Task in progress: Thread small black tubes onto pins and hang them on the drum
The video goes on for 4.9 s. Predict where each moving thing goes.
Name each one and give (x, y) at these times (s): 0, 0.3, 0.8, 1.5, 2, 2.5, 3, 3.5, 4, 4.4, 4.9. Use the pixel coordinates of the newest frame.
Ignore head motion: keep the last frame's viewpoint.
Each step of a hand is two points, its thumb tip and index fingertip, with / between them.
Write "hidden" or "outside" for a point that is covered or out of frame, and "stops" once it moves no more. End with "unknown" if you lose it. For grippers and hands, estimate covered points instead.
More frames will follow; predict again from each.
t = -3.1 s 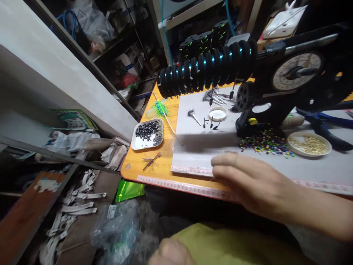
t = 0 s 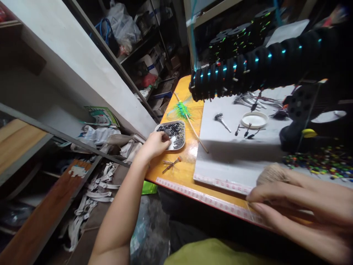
bundle of gray-tipped pins: (165, 137) (160, 136) (213, 182) (209, 188) (207, 188) (207, 201) (215, 205) (209, 196) (202, 204) (203, 202) (213, 237)
small black tube: hidden hidden (241, 197) (246, 206) (249, 208) (252, 210) (255, 207) (259, 204) (254, 203) hidden hidden
left hand: (172, 142)/(170, 142) (167, 142)/(165, 142) (243, 194)/(233, 193) (244, 200)/(237, 202) (239, 200)/(226, 190) (244, 206)/(240, 212) (239, 206)/(232, 185) (240, 196)/(245, 200) (239, 203)/(243, 209) (227, 199)/(232, 210) (238, 220)/(248, 230)
right hand: (260, 204)/(254, 206) (260, 195)/(253, 199) (265, 205)/(279, 219) (269, 205)/(285, 225) (261, 214)/(244, 207) (261, 215)/(249, 212) (291, 218)/(269, 210) (265, 202)/(257, 202) (264, 202)/(255, 202) (292, 233)/(250, 215) (287, 163)/(276, 173)

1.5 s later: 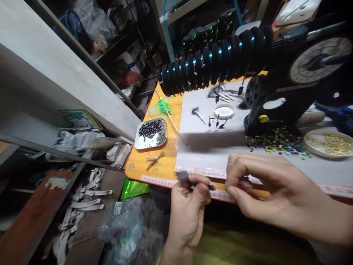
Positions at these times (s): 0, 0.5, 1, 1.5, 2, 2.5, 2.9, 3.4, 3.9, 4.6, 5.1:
bundle of gray-tipped pins: (183, 177) (183, 178) (180, 188) (190, 192) (179, 183) (173, 191) (178, 191) (188, 220) (168, 238) (206, 186) (191, 184)
small black tube: (212, 187) (214, 188) (216, 189) (217, 186) (219, 183) (218, 183) hidden hidden hidden hidden hidden
left hand: (209, 182)/(207, 185) (208, 183)/(200, 176) (209, 187)/(207, 193) (209, 188)/(204, 171) (204, 178)/(209, 182) (203, 185)/(207, 190) (198, 184)/(202, 193) (207, 200)/(217, 208) (191, 208)/(191, 199) (210, 183)/(209, 178) (201, 183)/(210, 196)
right hand: (229, 182)/(239, 197) (223, 192)/(210, 188) (222, 192)/(213, 192) (242, 190)/(226, 186) (226, 181)/(219, 181) (225, 181)/(218, 182) (242, 202)/(216, 195) (242, 145)/(232, 154) (229, 213)/(211, 222) (216, 182)/(211, 188) (219, 182)/(216, 190)

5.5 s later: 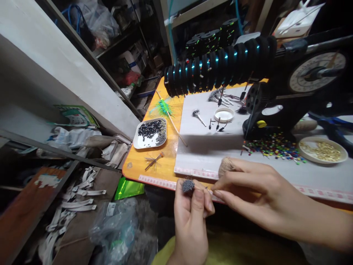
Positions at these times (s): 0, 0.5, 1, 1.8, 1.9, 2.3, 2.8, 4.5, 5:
bundle of gray-tipped pins: (188, 187) (192, 189) (199, 195) (188, 188) (184, 191) (190, 199) (211, 181) (127, 166) (139, 160)
left hand: (198, 185)/(203, 199) (199, 187)/(205, 200) (201, 191)/(208, 199) (224, 191)/(231, 191) (211, 193)/(225, 201) (215, 197)/(218, 203) (224, 175)/(229, 181) (128, 167)/(133, 169) (135, 149)/(137, 144)
right hand: (219, 189)/(218, 200) (220, 189)/(219, 204) (217, 189)/(209, 192) (235, 184)/(230, 187) (236, 186)/(230, 189) (237, 159)/(226, 160) outside/(251, 20) (224, 187)/(219, 186) unknown

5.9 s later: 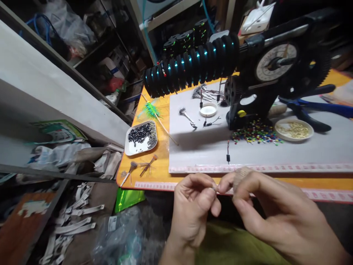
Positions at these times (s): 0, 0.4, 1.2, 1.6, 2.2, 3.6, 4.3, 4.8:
small black tube with metal tip: (215, 190) (216, 197) (215, 197) (222, 200) (223, 196) hidden hidden hidden
small gold pin: hidden hidden hidden hidden hidden hidden (277, 187) (266, 195)
left hand: (218, 189)/(212, 186) (222, 199)/(209, 185) (222, 200)/(207, 185) (220, 202)/(206, 187) (228, 202)/(198, 165) (217, 201)/(223, 202) (255, 203)/(233, 186) (238, 209)/(224, 190)
right hand: (232, 194)/(243, 210) (229, 203)/(244, 221) (228, 205)/(242, 221) (224, 195)/(223, 204) (224, 190)/(221, 197) unknown

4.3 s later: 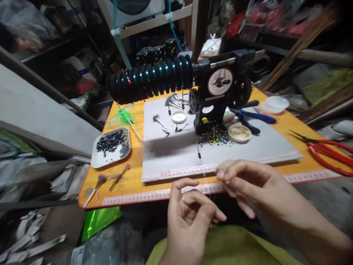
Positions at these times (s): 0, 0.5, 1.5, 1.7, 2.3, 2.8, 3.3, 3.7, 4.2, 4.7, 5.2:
small gold pin: (227, 182) (220, 190) (203, 208) (203, 207) (202, 204) (202, 201) hidden hidden hidden hidden hidden
left hand: (211, 199)/(197, 187) (200, 208)/(189, 191) (201, 212)/(188, 202) (208, 215)/(198, 199) (201, 200)/(207, 200) (207, 203)/(196, 190) (209, 208)/(228, 200) (195, 184)/(191, 175) (219, 187)/(229, 162) (204, 179)/(209, 182) (197, 174)/(200, 179)
right hand: (225, 177)/(225, 183) (207, 197)/(202, 197) (204, 208)/(199, 202) (208, 206)/(203, 212) (212, 203)/(212, 200) (210, 199)/(215, 195) (207, 191)/(207, 192) (220, 186)/(218, 181) (229, 188)/(239, 182) (217, 177)/(228, 168) (216, 180)/(209, 178)

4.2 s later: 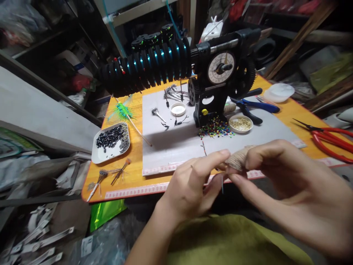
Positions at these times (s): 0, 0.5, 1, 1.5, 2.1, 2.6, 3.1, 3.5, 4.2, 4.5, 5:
left hand: (219, 178)/(229, 153) (204, 171)/(210, 174) (197, 166)/(200, 171) (200, 159)/(205, 163) (206, 160)/(210, 163) (196, 155)/(199, 157) (201, 152)/(204, 154) (200, 152)/(200, 156) (197, 157)/(199, 158) (195, 160)/(200, 160) (201, 156)/(190, 159)
right hand: (230, 179)/(240, 172) (218, 168)/(228, 159) (217, 172)/(210, 170) (213, 174)/(201, 169) (213, 164)/(220, 170) (221, 162)/(230, 165) (210, 160)/(216, 159) (211, 154)/(211, 142) (200, 155)/(201, 160) (200, 159)/(198, 161) (199, 157)/(192, 156)

